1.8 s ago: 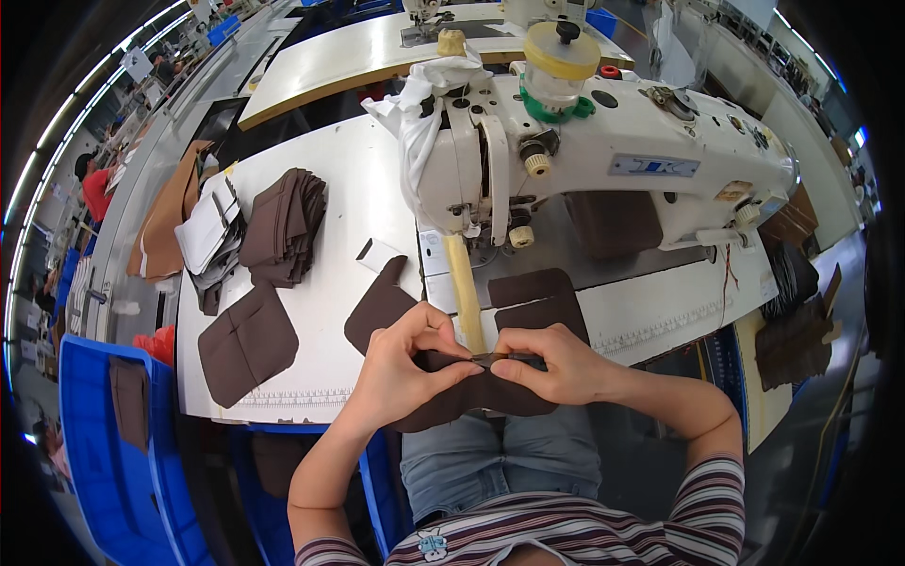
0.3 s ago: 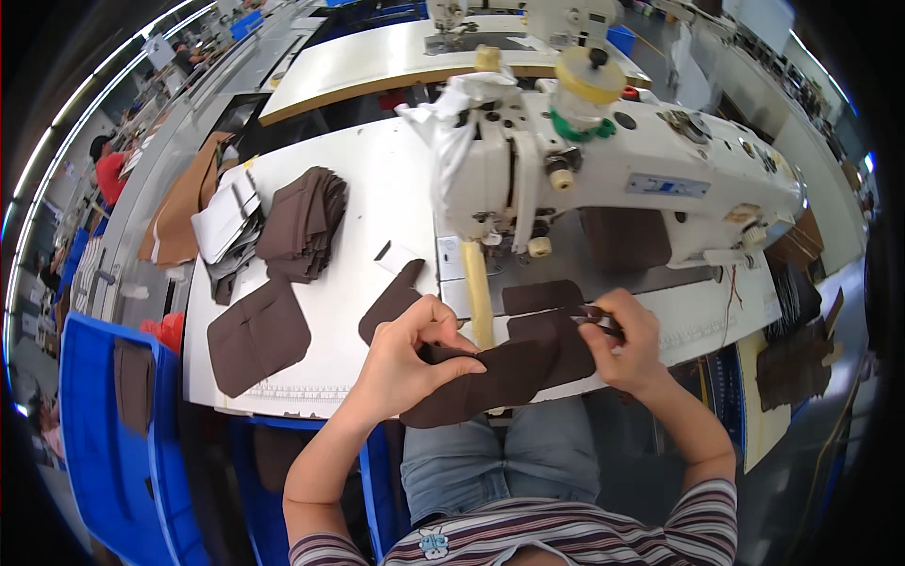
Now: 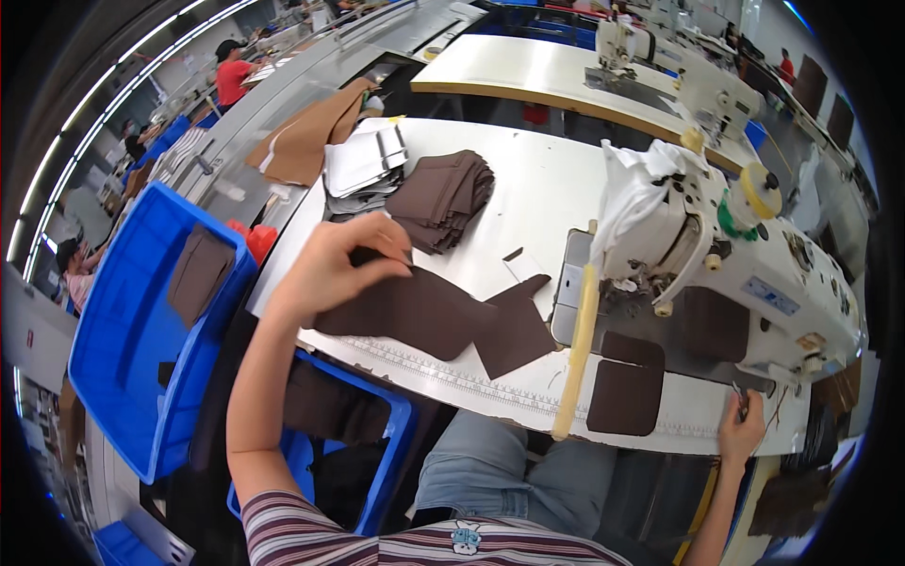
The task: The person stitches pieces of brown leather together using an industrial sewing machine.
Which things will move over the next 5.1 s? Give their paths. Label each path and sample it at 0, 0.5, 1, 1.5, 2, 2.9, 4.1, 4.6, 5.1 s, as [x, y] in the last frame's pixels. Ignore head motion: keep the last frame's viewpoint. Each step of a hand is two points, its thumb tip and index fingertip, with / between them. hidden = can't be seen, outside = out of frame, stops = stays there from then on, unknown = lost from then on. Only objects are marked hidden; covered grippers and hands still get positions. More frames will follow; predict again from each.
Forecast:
stitched brown leather panel: [400, 307] [340, 284] stops
metal thread snips: [741, 400] [742, 371] [756, 386] [754, 401] stops
notched brown leather piece: [512, 328] [512, 328] [512, 328] [505, 333] [525, 345] [540, 353] [546, 353] [551, 346] [558, 339]
notched brown leather piece: [626, 386] [626, 386] [626, 386] [619, 391] [629, 387] [635, 387] [629, 388] [629, 371] [625, 363]
left hand: [403, 268]/[399, 247] [315, 269]/[314, 262] [339, 267]/[341, 244] [514, 293]/[496, 265] [538, 312]/[540, 302] [542, 320]/[536, 303] [562, 323]/[572, 310] [557, 318]/[568, 309] [564, 313]/[571, 303]
right hand: [737, 397]/[746, 391] [742, 379]/[745, 372] [747, 390]/[754, 379] [607, 380]/[608, 355] [632, 365]/[618, 341] [619, 354]/[614, 336] [608, 351]/[604, 334] [607, 336]/[602, 321] [600, 328]/[594, 313]

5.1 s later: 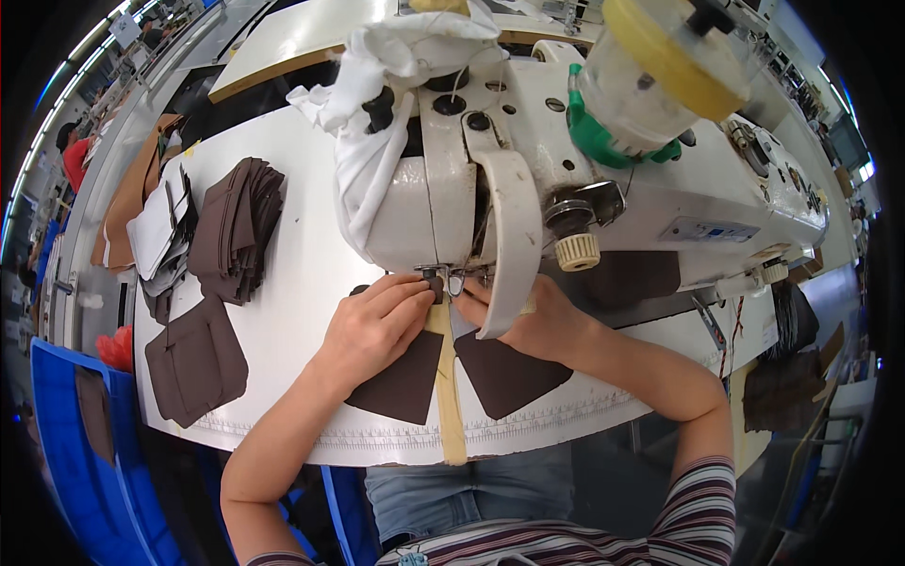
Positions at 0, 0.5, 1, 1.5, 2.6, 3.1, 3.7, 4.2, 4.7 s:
notched brown leather piece: [402, 372] [410, 378] [411, 375] [408, 372] [408, 373] [412, 349] [395, 349] [379, 333] [398, 308]
notched brown leather piece: [509, 365] [509, 368] [509, 368] [510, 364] [511, 357] [503, 339] [501, 321] [512, 313] [501, 305]
left hand: [420, 309]/[423, 297] [424, 317]/[440, 294] [423, 318]/[436, 300] [426, 310]/[440, 293] [422, 317]/[444, 300] [423, 303]/[439, 284] [402, 298]/[417, 283] [387, 276]/[388, 253] [385, 366]/[423, 325]
right hand: [477, 307]/[461, 293] [488, 310]/[485, 306] [488, 317]/[491, 316] [482, 309]/[470, 292] [485, 313]/[477, 308] [481, 296]/[465, 284] [501, 346]/[475, 314] [488, 331]/[474, 304] [487, 317]/[476, 292]

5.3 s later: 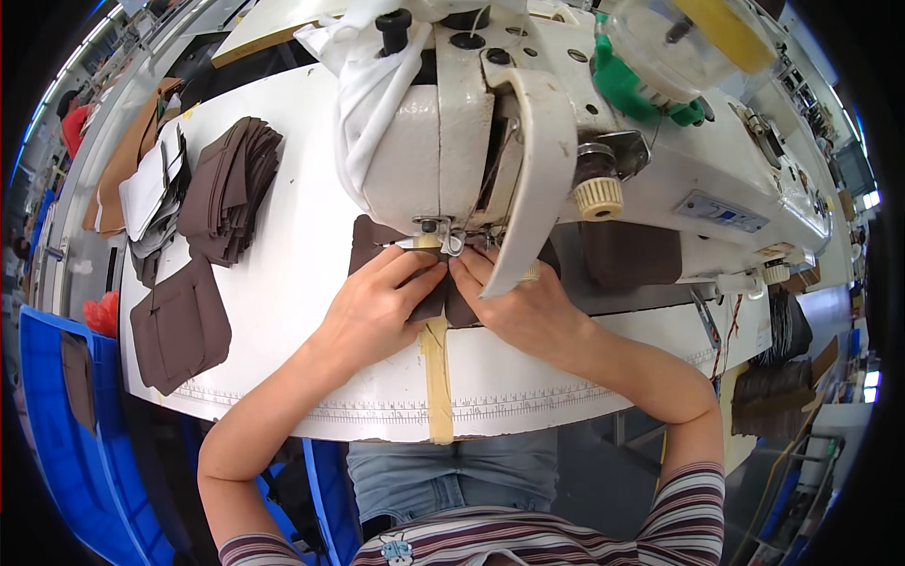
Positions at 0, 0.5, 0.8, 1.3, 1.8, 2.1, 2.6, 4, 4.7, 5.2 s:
metal thread snips: [708, 321] [708, 321] [708, 321] [708, 321] [708, 321] [708, 321] [708, 321] [708, 321] [732, 303] hidden
notched brown leather piece: [392, 269] [390, 265] [392, 262] [390, 265] [401, 262] [398, 265] [397, 264] [368, 196] [329, 199] [280, 204]
notched brown leather piece: [499, 279] [499, 280] [501, 279] [502, 273] [501, 270] [502, 274] [500, 263] hidden [511, 225] [364, 183]
left hand: [415, 311]/[441, 265] [418, 295]/[443, 261] [420, 293]/[444, 259] [420, 292]/[442, 261] [430, 321]/[440, 308] [428, 329]/[442, 313] [421, 328]/[437, 320] [411, 268]/[431, 253] [345, 197]/[346, 180] [287, 147]/[277, 152]
right hand: [478, 287]/[466, 262] [482, 285]/[470, 262] [482, 282]/[469, 258] [483, 288]/[471, 265] [480, 326]/[473, 315] [479, 328]/[473, 317] [477, 329]/[471, 318] [477, 278]/[460, 264] [725, 311]/[728, 301] [622, 271]/[624, 252]

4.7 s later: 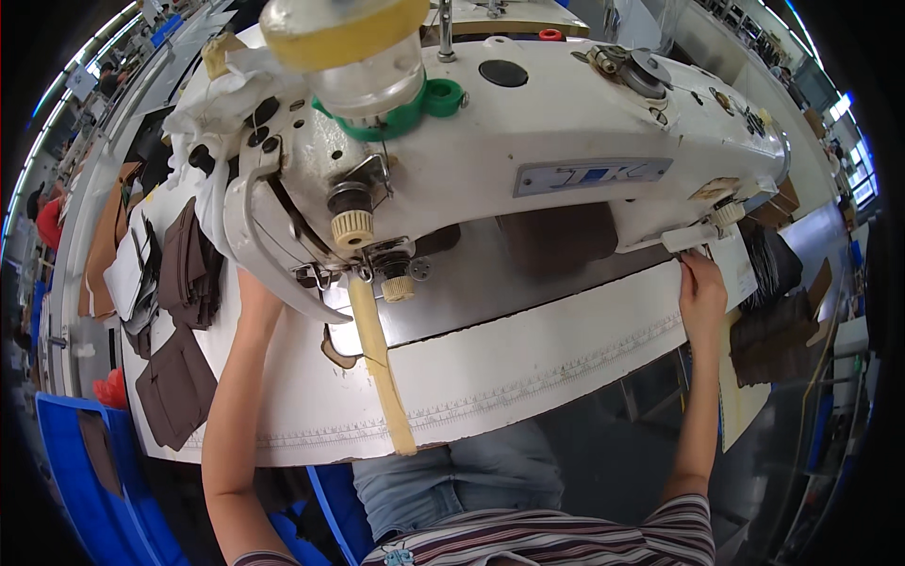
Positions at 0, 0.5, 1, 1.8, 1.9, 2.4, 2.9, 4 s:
notched brown leather piece: [279, 252] [248, 258] [169, 396] [163, 405] stops
notched brown leather piece: [437, 241] [290, 237] [205, 360] [190, 374] stops
notched brown leather piece: hidden [553, 238] [523, 260] [483, 359] [481, 355] [476, 351] [482, 356] [457, 350]
notched brown leather piece: hidden hidden hidden [189, 263] [186, 261] [188, 257] [302, 334] [352, 361]
left hand: [288, 251]/[286, 235] [222, 223]/[216, 229] [139, 381]/[115, 377] [188, 303]/[186, 267] [184, 302]/[183, 266] [177, 284]/[180, 269] [324, 373]/[328, 358] [335, 305]/[331, 285]
right hand: [688, 266]/[688, 255] [550, 257]/[546, 238] [583, 234]/[573, 214] [478, 305]/[483, 293] [476, 294]/[477, 285] [476, 315]/[453, 298] [474, 304]/[446, 284] [432, 308]/[408, 292]

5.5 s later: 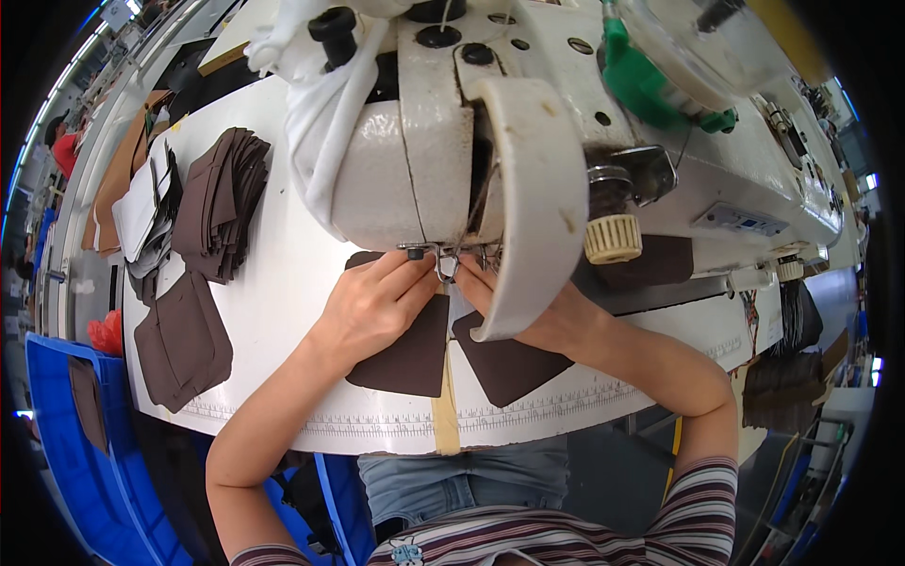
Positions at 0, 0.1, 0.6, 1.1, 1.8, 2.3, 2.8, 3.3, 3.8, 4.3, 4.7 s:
notched brown leather piece: [509, 357] [509, 355] [510, 351] [513, 347] [511, 347] [511, 332] [510, 320] [503, 293] [518, 285] [503, 281] [505, 281]
notched brown leather piece: [404, 347] [405, 347] [404, 344] [401, 345] [402, 347] [406, 332] [400, 319] [379, 318] [387, 306] [382, 279] [385, 284]
left hand: [414, 293]/[422, 274] [415, 294]/[423, 275] [418, 286]/[431, 266] [423, 282]/[425, 272] [413, 302]/[434, 277] [421, 285]/[434, 266] [409, 263]/[428, 247] [377, 262]/[375, 224] [385, 255]/[395, 211] [388, 318]/[407, 282] [387, 327]/[409, 281]
right hand: [484, 294]/[487, 294] [487, 297]/[488, 296] [481, 282]/[462, 260] [484, 293]/[480, 290] [477, 294]/[478, 290] [484, 277]/[461, 260] [522, 348]/[482, 318] [482, 325]/[464, 296] [488, 308]/[476, 272] [484, 290]/[468, 259] [483, 287]/[473, 268]

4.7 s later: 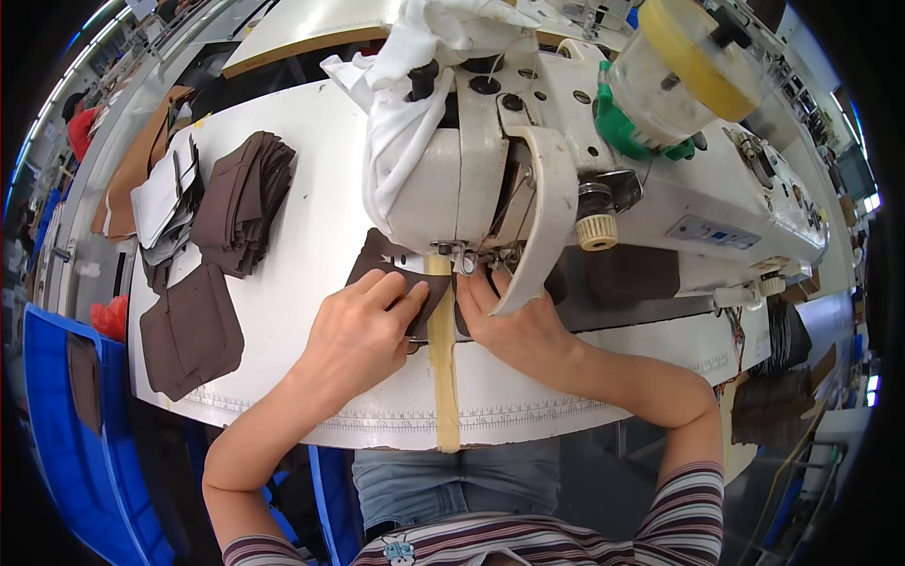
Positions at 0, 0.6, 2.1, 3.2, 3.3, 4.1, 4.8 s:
notched brown leather piece: [506, 293] [503, 298] [508, 282] [504, 278] [502, 278] [504, 251] [505, 236]
notched brown leather piece: [397, 289] [401, 287] [410, 278] [409, 276] [409, 272] [384, 214] hidden
left hand: [396, 329]/[419, 287] [429, 311]/[442, 281] [437, 338]/[447, 323] [422, 338]/[441, 329] [420, 334]/[440, 324] [422, 286]/[438, 276] [380, 232]/[380, 218]
right hand: [486, 298]/[477, 280] [489, 306]/[482, 283] [485, 341]/[478, 325] [479, 339]/[478, 334] [479, 334]/[477, 331] [487, 283]/[460, 264] [488, 328]/[471, 310]

